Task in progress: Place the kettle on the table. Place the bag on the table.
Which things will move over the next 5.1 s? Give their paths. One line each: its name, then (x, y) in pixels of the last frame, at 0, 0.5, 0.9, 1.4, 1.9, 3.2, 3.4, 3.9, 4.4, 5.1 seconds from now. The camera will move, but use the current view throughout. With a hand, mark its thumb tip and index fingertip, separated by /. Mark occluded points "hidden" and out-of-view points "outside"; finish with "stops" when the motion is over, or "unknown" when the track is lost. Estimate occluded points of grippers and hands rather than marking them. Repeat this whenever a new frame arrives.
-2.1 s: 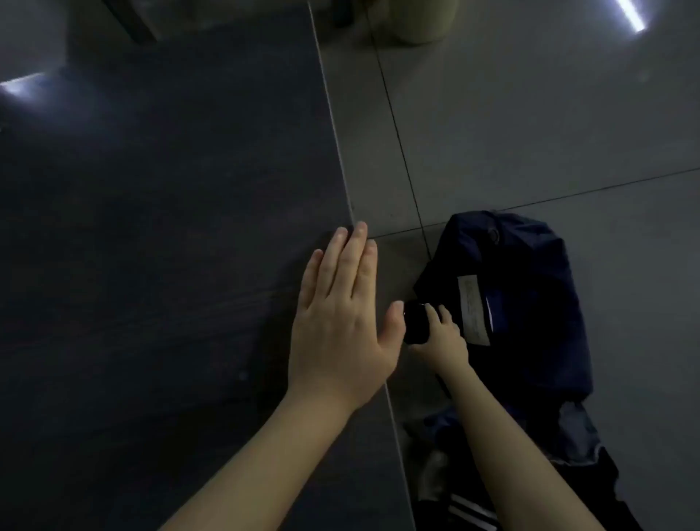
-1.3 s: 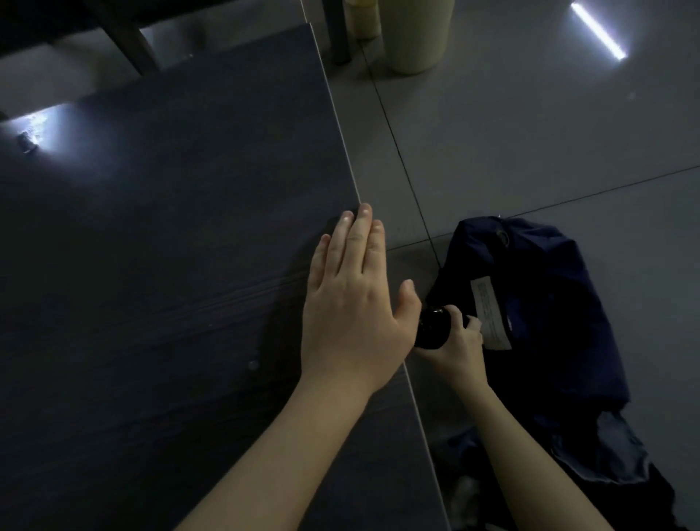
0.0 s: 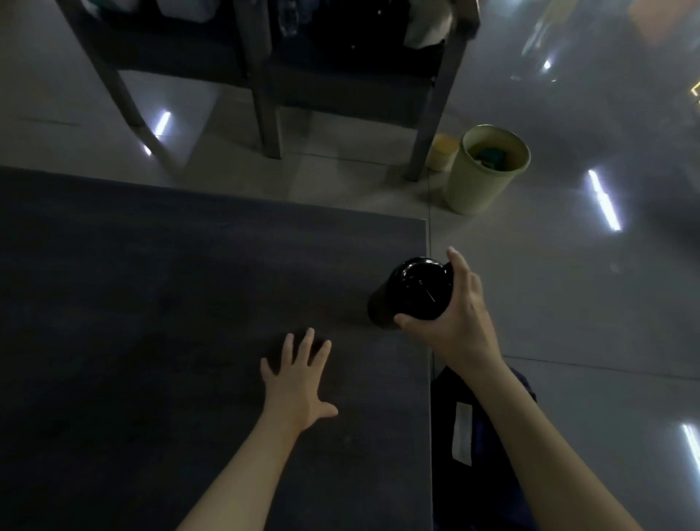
black shaker bottle: (413, 291) (375, 239) (371, 246) stops
navy duffel bag with white label: (476, 449) (476, 449) (476, 449) (476, 449) (476, 449) (568, 526) outside outside outside (150, 371)
left hand: (336, 406)/(328, 336) (336, 405)/(328, 334) (345, 396)/(343, 339) (452, 420)/(438, 414) (475, 422)/(446, 408) (474, 436)/(483, 395) (511, 457)/(555, 410) (657, 481)/(654, 477) outside outside
right hand: (398, 317)/(448, 245) (357, 257)/(407, 191) (423, 303)/(459, 272) (494, 445)/(504, 430) (470, 470)/(491, 462) outside outside outside unknown

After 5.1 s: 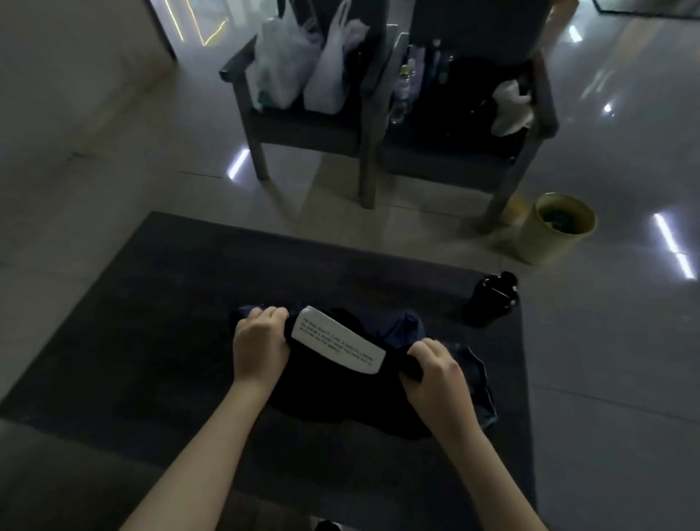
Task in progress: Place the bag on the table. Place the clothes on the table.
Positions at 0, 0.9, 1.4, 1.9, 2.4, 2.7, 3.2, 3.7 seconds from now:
navy duffel bag with white label: (352, 367) (303, 338) (275, 304) (267, 297) stops
left hand: (272, 339)/(281, 334) (260, 368)/(227, 371) (235, 308)/(207, 316) (229, 318)/(210, 326) (399, 414)/(391, 397) (500, 497)/(494, 475) outside outside
right hand: (407, 373)/(413, 371) (335, 372)/(376, 347) (299, 325)/(321, 307) (299, 331)/(326, 316) (432, 437)/(441, 424) outside outside outside

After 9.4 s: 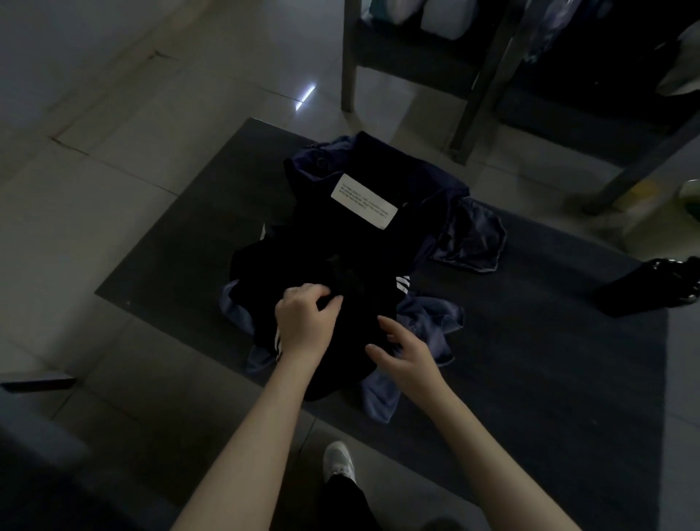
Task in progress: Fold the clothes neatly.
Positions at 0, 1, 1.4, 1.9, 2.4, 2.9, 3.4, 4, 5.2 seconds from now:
black shorts with white stripes: (345, 317) (477, 406) (489, 432) (516, 417) (546, 377) (543, 368) (543, 367) (541, 366) (527, 407)
left hand: (337, 296)/(327, 295) (517, 392)/(502, 347) (512, 415)/(512, 399) (510, 411)/(516, 410) (549, 320)/(550, 309) (522, 359)/(509, 328) (494, 314)/(494, 308) (505, 379)/(507, 376) (516, 342)/(508, 319)
right hand: (367, 346)/(378, 312) (577, 440)/(569, 434) (601, 463)/(597, 458) (639, 444)/(629, 437) (644, 408)/(639, 411) (617, 432)/(636, 427) (640, 459)/(657, 461) (650, 480)/(649, 479) (580, 399)/(602, 378)

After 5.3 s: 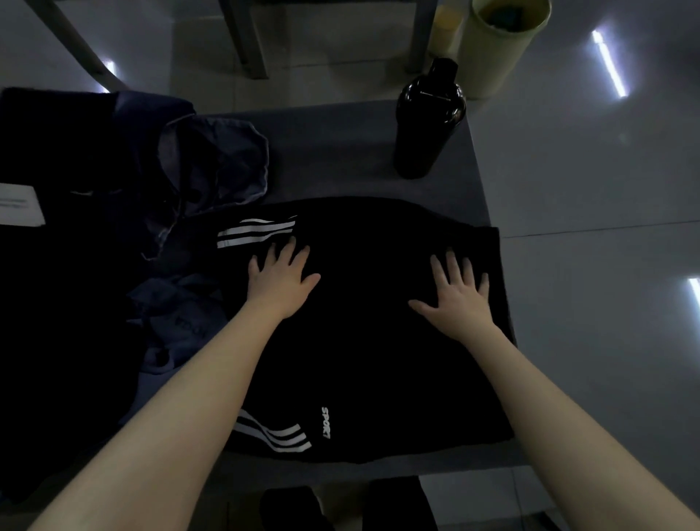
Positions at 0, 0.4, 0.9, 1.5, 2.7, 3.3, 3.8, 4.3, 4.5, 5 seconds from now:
black shorts with white stripes: (370, 328) (385, 291) (383, 284) (382, 300) (368, 302) (354, 307) (361, 313) (366, 314) (368, 307) (369, 274)
left hand: (317, 271)/(307, 243) (334, 250)/(320, 208) (311, 276)/(293, 277) (277, 350)/(272, 367) (221, 387)/(229, 376) (211, 420)/(208, 439) (246, 477)/(240, 465) (225, 441)/(208, 413) (226, 414)/(237, 381) (233, 299)/(238, 291)
right hand: (411, 298)/(435, 252) (423, 263)/(450, 213) (413, 278)/(435, 250) (394, 329)/(417, 288) (281, 325)/(290, 330) (362, 407)/(365, 359) (483, 402)/(515, 378) (484, 393)/(501, 380) (504, 405)/(492, 376) (522, 271)/(519, 267)

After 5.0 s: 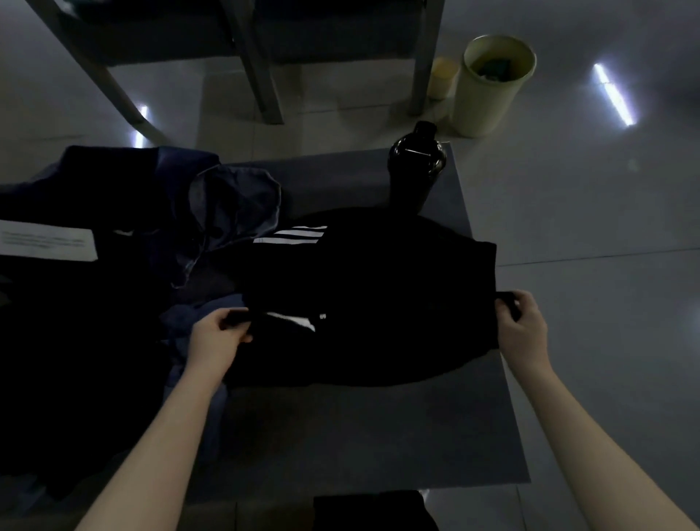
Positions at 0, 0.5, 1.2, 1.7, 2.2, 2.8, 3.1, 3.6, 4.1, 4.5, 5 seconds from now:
black shorts with white stripes: (366, 301) (361, 279) (374, 298) (370, 344) (367, 345) (365, 332) (366, 331) (369, 328) (354, 314) (359, 314) (361, 317)
left hand: (247, 322)/(251, 316) (253, 224)/(261, 234) (297, 264)/(296, 245) (310, 302)/(297, 263) (295, 300)/(284, 288) (288, 278)/(277, 259) (284, 286)/(280, 280) (283, 272)/(280, 270) (262, 278)/(237, 252) (319, 346)/(309, 310) (372, 353)/(363, 315)
right hand: (501, 299)/(499, 295) (498, 241)/(500, 241) (487, 275)/(479, 263) (501, 303)/(507, 279) (507, 296)/(519, 295) (500, 285)/(511, 288) (507, 283)/(512, 283) (506, 275)/(510, 273) (443, 302)/(463, 276) (454, 314)/(480, 284) (487, 324)/(501, 333)

